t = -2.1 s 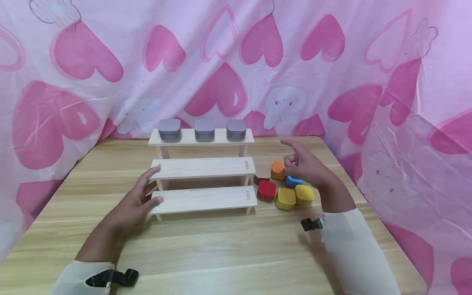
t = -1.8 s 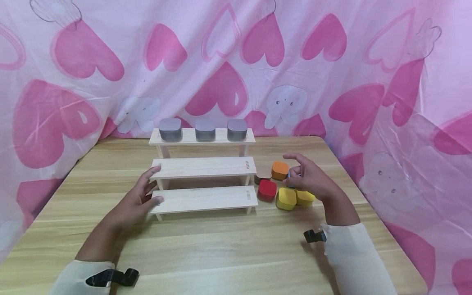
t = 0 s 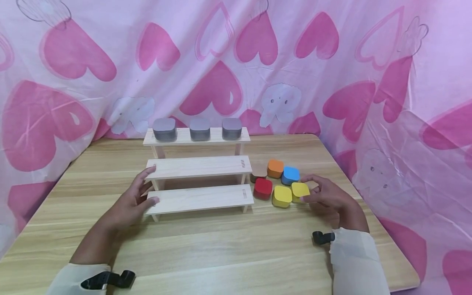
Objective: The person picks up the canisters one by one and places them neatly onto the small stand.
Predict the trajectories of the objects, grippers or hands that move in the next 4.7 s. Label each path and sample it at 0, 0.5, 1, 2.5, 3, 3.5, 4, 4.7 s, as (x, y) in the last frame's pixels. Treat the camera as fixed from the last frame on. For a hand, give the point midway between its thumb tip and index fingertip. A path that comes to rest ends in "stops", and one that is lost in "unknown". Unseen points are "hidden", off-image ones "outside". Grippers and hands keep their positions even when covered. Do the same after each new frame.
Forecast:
yellow square canister: (299, 193) (300, 192) (300, 193) (307, 176) (306, 168) (294, 159) (273, 152) (232, 150)
right hand: (302, 191) (300, 194) (300, 196) (309, 178) (309, 168) (295, 159) (274, 151) (233, 150)

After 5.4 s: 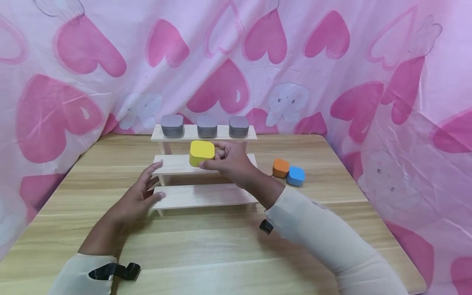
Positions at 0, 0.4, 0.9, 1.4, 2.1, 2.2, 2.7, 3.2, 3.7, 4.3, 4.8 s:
yellow square canister: (202, 153) (187, 156) (177, 156) (175, 155) (173, 159) stops
right hand: (199, 155) (185, 158) (175, 158) (171, 158) (170, 160) (170, 160) (170, 161) (171, 161) (173, 162) (193, 163) (211, 171)

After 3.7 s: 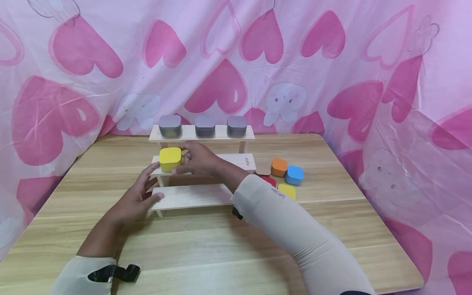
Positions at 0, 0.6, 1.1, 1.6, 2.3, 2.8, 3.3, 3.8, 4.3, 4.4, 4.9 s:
right hand: (171, 162) (192, 164) (210, 171) (242, 182) (279, 189) (287, 190) (286, 195) (285, 196) (287, 194) (287, 194) (290, 191)

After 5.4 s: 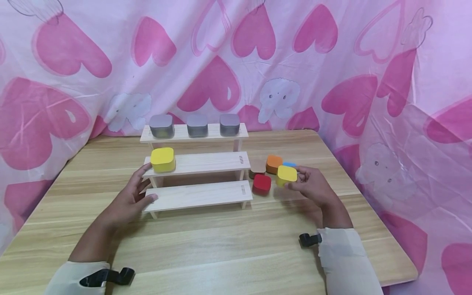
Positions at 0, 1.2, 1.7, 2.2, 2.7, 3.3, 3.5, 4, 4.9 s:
yellow square canister: (286, 176) (262, 157) (225, 156) (205, 155) (197, 154) stops
right hand: (288, 179) (262, 160) (225, 157) (204, 159) (197, 160) (198, 161) (197, 161) (196, 161) (208, 160)

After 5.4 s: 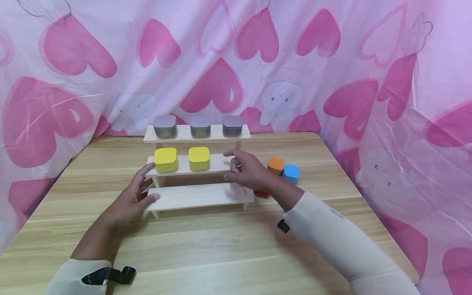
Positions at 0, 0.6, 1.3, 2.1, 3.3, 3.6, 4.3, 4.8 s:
red square canister: (261, 193) (261, 193) (261, 193) (261, 193) (263, 184) (264, 184) (266, 183) (268, 178)
right hand: (223, 165) (249, 165) (267, 168) (269, 183) (265, 188) (265, 189) (267, 189) (269, 184)

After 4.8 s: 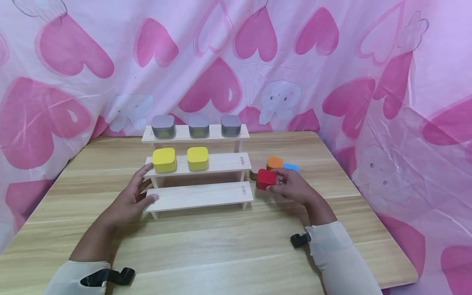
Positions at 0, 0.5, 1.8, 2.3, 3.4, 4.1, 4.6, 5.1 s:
red square canister: (266, 179) (269, 170) (244, 157) (237, 156) stops
right hand: (268, 183) (271, 171) (245, 158) (237, 157) (236, 160) (238, 160) (256, 157) (279, 158)

